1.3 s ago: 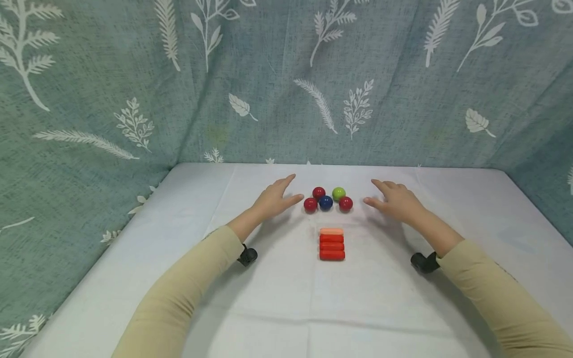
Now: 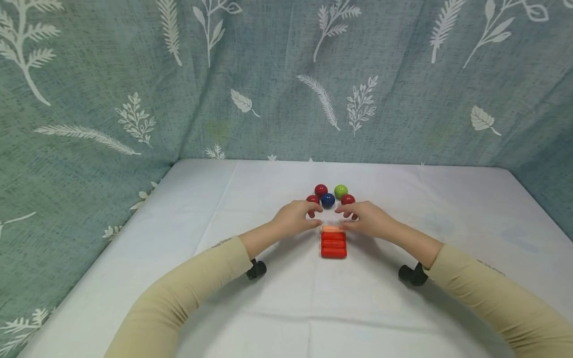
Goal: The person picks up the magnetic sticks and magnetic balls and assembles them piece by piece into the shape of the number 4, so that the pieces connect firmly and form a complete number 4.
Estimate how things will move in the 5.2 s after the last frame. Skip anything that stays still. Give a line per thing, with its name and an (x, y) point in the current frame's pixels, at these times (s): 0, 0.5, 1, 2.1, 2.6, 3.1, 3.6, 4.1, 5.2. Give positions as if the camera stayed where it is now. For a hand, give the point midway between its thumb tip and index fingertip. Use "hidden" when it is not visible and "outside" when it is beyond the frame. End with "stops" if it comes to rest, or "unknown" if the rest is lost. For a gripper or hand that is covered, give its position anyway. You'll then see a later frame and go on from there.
peach magnetic stick: (333, 229) (333, 230) (334, 226) (333, 223) (333, 223) (334, 221) (334, 214) stops
red magnetic ball: (312, 201) (312, 201) (312, 201) (313, 201) (313, 205) (313, 212) stops
left hand: (311, 218) (317, 227) (318, 224) (306, 201) (305, 205) (304, 211) stops
right hand: (328, 221) (326, 227) (327, 227) (325, 224) (326, 224) (327, 223) (329, 217) (325, 218) (335, 200)

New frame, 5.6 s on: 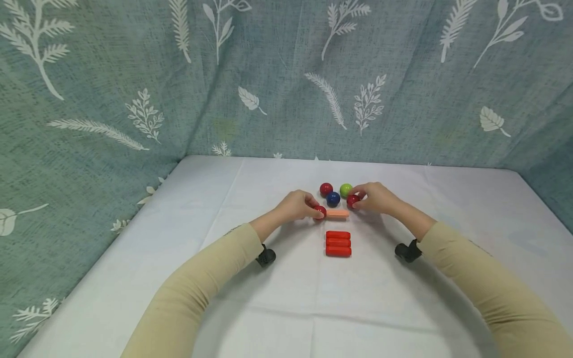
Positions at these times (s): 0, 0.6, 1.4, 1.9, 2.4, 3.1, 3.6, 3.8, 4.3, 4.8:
peach magnetic stick: (338, 214) (338, 214) (339, 213) (335, 214) (328, 219) (321, 220) (313, 210) (312, 206) stops
red magnetic ball: (321, 212) (321, 213) (321, 212) (317, 217) (312, 228) (309, 233) (310, 226) (312, 221) stops
red magnetic ball: (353, 201) (359, 214) (356, 213) (352, 211) (341, 209) (331, 208) (315, 197) stops
left hand: (310, 213) (310, 213) (311, 213) (308, 216) (303, 228) (298, 234) (299, 227) (302, 223) stops
right hand: (341, 202) (347, 213) (345, 213) (340, 211) (331, 208) (332, 216) (330, 230) stops

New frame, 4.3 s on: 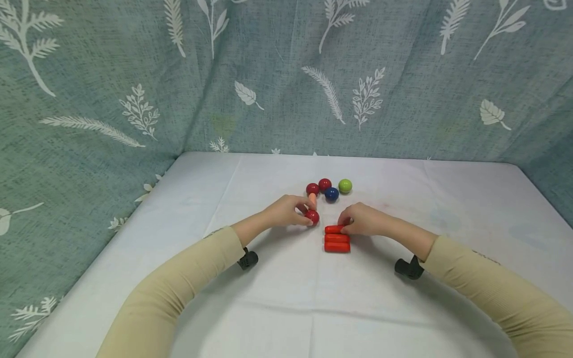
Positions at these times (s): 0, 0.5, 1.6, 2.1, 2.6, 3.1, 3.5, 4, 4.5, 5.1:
red magnetic stick: (337, 230) (336, 223) (330, 219) stops
blue magnetic ball: (331, 194) (331, 194) (331, 194) (331, 194) (331, 194) (331, 194) (330, 194) (331, 193) (340, 201) (350, 216)
right hand: (330, 230) (329, 225) (324, 221) (330, 199) (322, 191) (320, 193) (319, 194) (320, 193) (328, 201) (337, 216)

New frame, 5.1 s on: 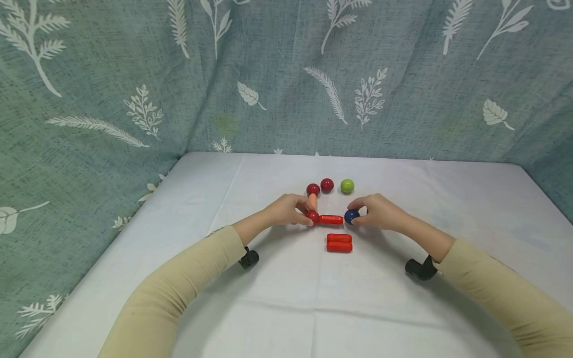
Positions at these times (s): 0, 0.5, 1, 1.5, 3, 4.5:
peach magnetic stick: (312, 202) (312, 202) (312, 202) (312, 200) (302, 196) (302, 196)
red magnetic ball: (313, 217) (313, 217) (313, 217) (311, 216) (300, 215) hidden
blue magnetic ball: (352, 216) (352, 220) (350, 219) (349, 220) (337, 219) (337, 219)
red magnetic stick: (339, 238) (339, 238) (339, 238) (339, 238) (338, 238) (360, 237)
left hand: (303, 219) (303, 219) (303, 219) (303, 218) (291, 216) (320, 216)
right hand: (339, 216) (340, 220) (339, 220) (336, 220) (332, 238) (347, 237)

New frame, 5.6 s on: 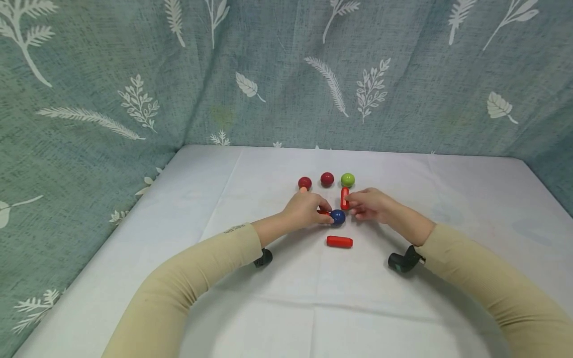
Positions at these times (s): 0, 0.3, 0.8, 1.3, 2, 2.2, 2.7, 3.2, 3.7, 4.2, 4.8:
right hand: (336, 199) (331, 200) (330, 200) (329, 200) (330, 201) (330, 201) (337, 196) (336, 175) (331, 181) stops

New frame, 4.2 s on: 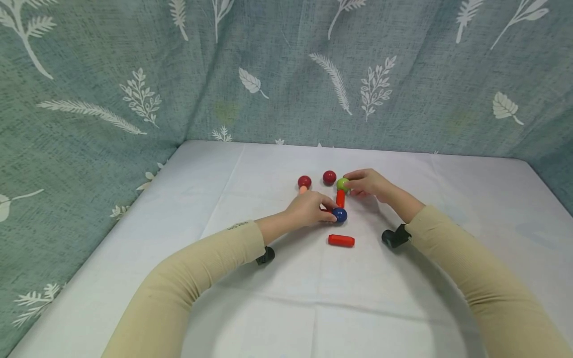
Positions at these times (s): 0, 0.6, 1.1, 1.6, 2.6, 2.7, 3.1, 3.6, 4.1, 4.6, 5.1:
left hand: (326, 215) (326, 215) (326, 214) (327, 214) (297, 208) stops
right hand: (333, 181) (331, 182) (330, 182) (330, 182) (340, 192) (341, 197) (339, 220) (332, 240) (329, 245) (332, 239) (329, 237)

